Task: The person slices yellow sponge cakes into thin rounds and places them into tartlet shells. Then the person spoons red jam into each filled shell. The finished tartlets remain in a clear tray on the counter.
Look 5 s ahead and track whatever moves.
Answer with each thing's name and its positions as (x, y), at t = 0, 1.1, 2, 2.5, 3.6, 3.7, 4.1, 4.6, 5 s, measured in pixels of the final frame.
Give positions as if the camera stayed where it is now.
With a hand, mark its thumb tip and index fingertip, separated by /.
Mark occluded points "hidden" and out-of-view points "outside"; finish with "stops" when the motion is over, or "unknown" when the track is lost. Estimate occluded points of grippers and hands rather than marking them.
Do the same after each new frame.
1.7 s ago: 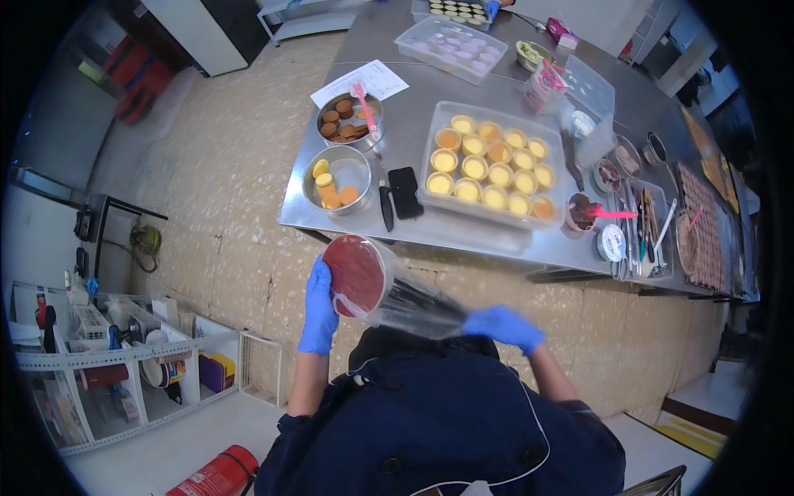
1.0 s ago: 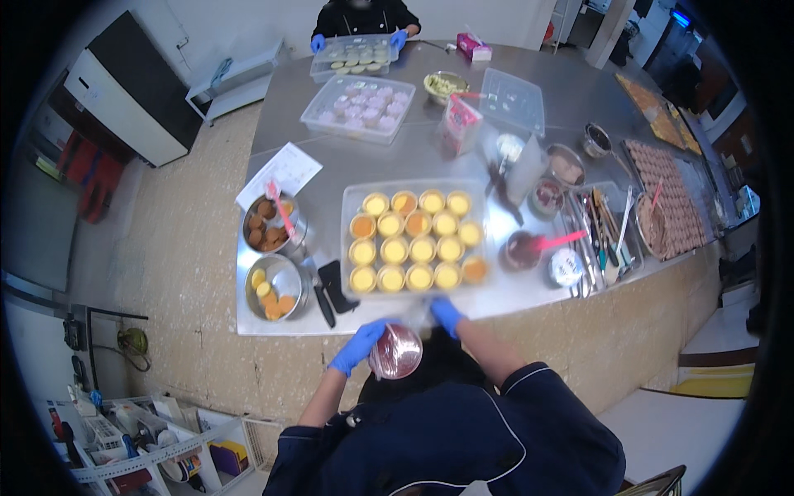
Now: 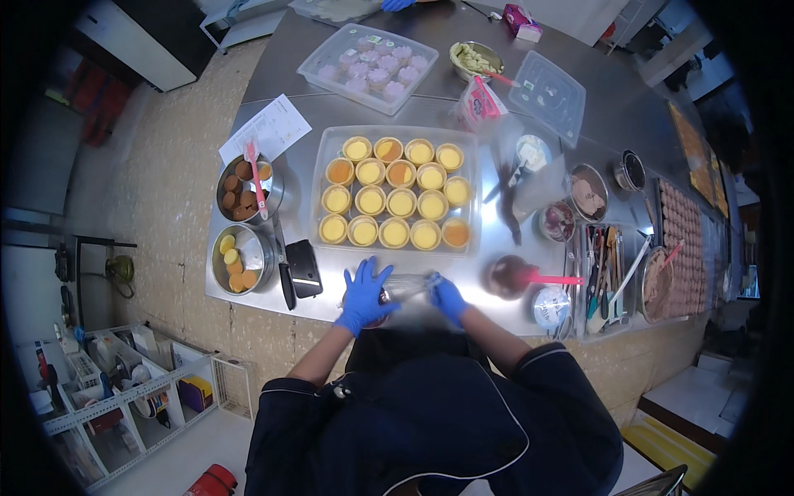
metal bowl of red jam: (376, 301) (368, 302) (370, 300) (366, 298) (387, 294) stops
clear plastic wrap: (406, 289) (351, 358) (370, 338) (375, 323) (369, 326) (367, 327) (364, 328) (362, 341) (365, 334)
left hand: (393, 300)/(389, 268) (340, 318)/(355, 312) (382, 320)/(369, 274) (371, 320)/(360, 267) (369, 311)/(369, 308) (369, 309)/(371, 313) (353, 309)/(373, 300) (323, 329)/(345, 307) (355, 334)/(360, 315)
right hand: (435, 278)/(428, 280) (308, 389)/(313, 405) (376, 357)/(370, 351) (384, 328)/(384, 324) (376, 343)/(374, 340) (363, 357)/(359, 357) (354, 370)/(346, 371) (367, 364)/(364, 363) (370, 333)/(368, 334)

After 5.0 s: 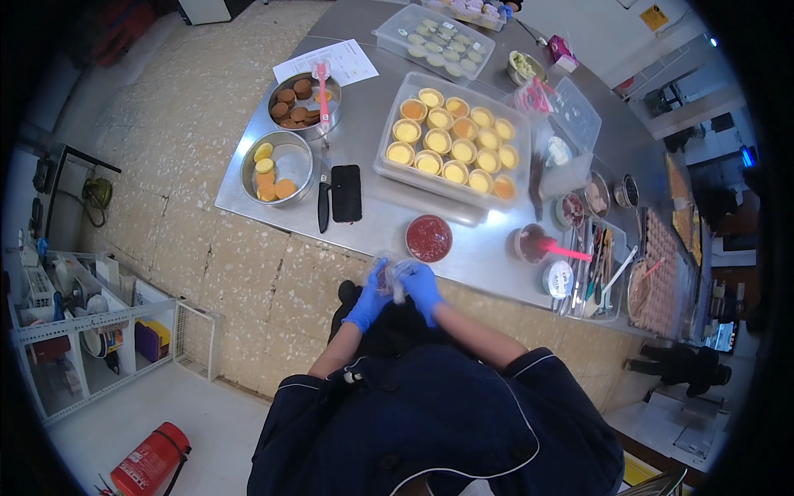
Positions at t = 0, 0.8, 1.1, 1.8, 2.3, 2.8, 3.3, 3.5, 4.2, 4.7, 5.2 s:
metal bowl of red jam: (428, 238) (429, 237) (434, 230) (441, 227) stops
clear plastic wrap: (391, 277) (390, 272) (394, 274) (317, 259) hidden hidden hidden hidden hidden hidden hidden
left hand: (383, 273)/(385, 258) (386, 270)/(383, 258) (389, 275)/(385, 259) (322, 263)/(321, 255) (337, 271)/(326, 261) (356, 252)/(348, 239) (384, 247)/(375, 238) (387, 245)/(378, 239) (360, 248)/(354, 248) (363, 228)/(364, 225) (374, 225)/(381, 227)
right hand: (397, 275)/(394, 276) (428, 261)/(420, 253) (446, 248)/(436, 243) (494, 299)/(490, 293) (465, 374)/(466, 371) (445, 349)/(445, 348) (514, 300)/(510, 299) (564, 294)/(561, 290) (600, 327)/(598, 325) (596, 238)/(592, 239) (574, 238)/(572, 236)

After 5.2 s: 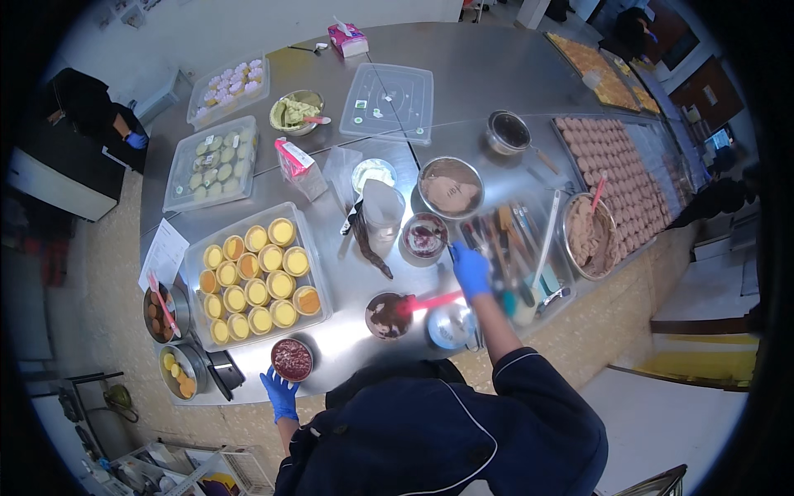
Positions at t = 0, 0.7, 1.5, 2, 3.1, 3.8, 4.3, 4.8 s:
left hand: (258, 374)/(272, 364) (272, 373)/(283, 364) (284, 367)/(296, 359) (283, 367)/(296, 357) (211, 353)/(198, 346) (281, 378)/(283, 371) (269, 372)/(285, 362) (274, 353)/(293, 345)
right hand: (457, 254)/(456, 250) (467, 262)/(461, 252) (476, 263)/(473, 257) (474, 263)/(474, 260) (483, 262)/(483, 251) (477, 251)/(468, 253) (335, 343)/(337, 340) (332, 341)/(332, 331)

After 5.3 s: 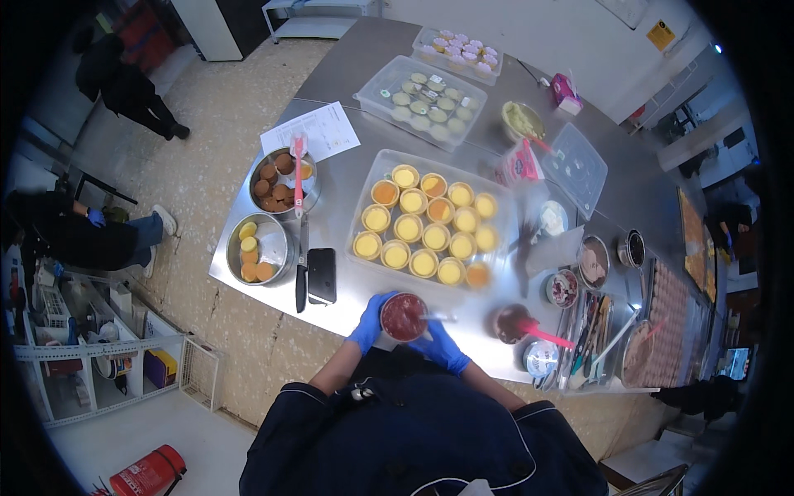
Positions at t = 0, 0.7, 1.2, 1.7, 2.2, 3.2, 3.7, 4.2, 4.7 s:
metal bowl of red jam: (403, 316) (353, 305) (353, 308) (367, 292) (380, 280) (418, 246) (387, 251) stops
metal spoon: (434, 316) (434, 316) (398, 291) (415, 287) (432, 285) (487, 246) (498, 217) stops
left hand: (384, 295)/(396, 290) (318, 285)/(354, 279) (323, 289)/(361, 277) (334, 269)/(366, 260) (345, 255)/(375, 248) (391, 218)/(418, 215) (360, 227)/(387, 225) (357, 231)/(380, 227) (352, 231)/(377, 227)
right hand: (422, 329)/(416, 315) (395, 306)/(387, 292) (389, 312)/(382, 305) (427, 303)/(420, 287) (471, 285)/(464, 269) (550, 240)/(542, 229) (516, 205)/(516, 198) (508, 216)/(510, 206) (508, 216)/(508, 208)

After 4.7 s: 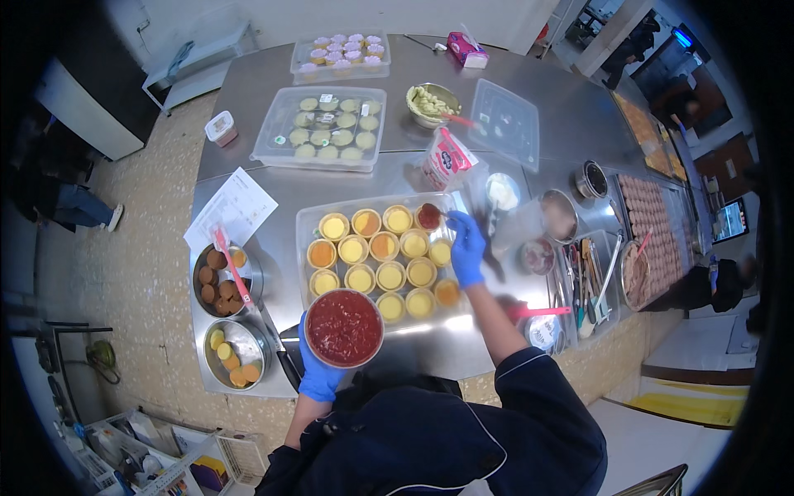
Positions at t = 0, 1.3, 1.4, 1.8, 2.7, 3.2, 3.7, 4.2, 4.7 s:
metal bowl of red jam: (344, 327) (374, 297) (374, 296) (373, 295) (360, 292) (347, 306) (348, 307) (349, 307) (365, 301)
metal spoon: (443, 215) (417, 305) (413, 313) (413, 304) (446, 243) (430, 241) (432, 242) (443, 238) (406, 302)
left hand: (306, 316)/(327, 301) (333, 284)/(357, 269) (334, 284)/(357, 268) (335, 283)/(358, 267) (324, 281)/(347, 264) (311, 294)/(335, 277) unknown
right hand: (455, 222)/(451, 214) (467, 301)/(455, 293) (463, 309)/(451, 300) (470, 290)/(458, 286) (491, 238)/(483, 234) (447, 247)/(441, 239) (454, 251)/(447, 242) (481, 245)/(472, 237) (464, 288)/(447, 286)

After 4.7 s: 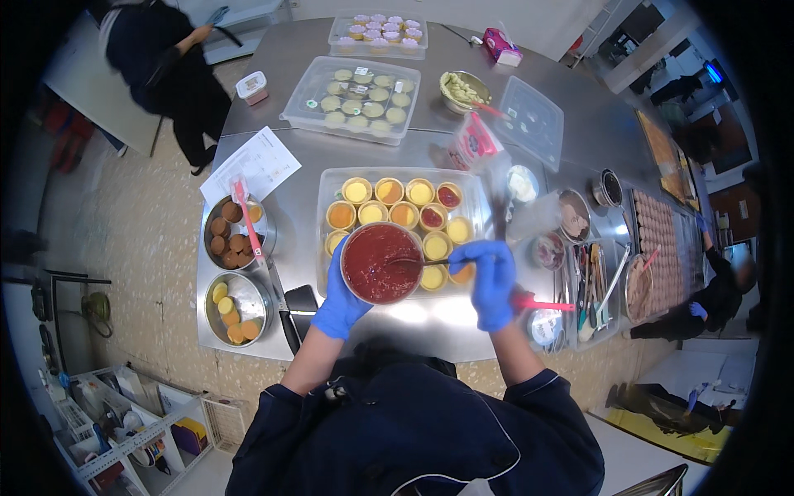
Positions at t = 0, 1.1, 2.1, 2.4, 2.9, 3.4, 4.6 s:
metal bowl of red jam: (382, 263) (386, 256) (376, 258) (373, 259) (386, 248) (383, 251) (350, 270)
metal spoon: (427, 262) (441, 230) (434, 189) (453, 183) (419, 262) (417, 255) (419, 211)
right hand: (485, 254)/(469, 251) (497, 214)/(484, 211) (444, 201)/(440, 191) (488, 188)/(481, 184) (472, 257)/(459, 253) (469, 241)/(457, 240) (443, 220)/(438, 213)

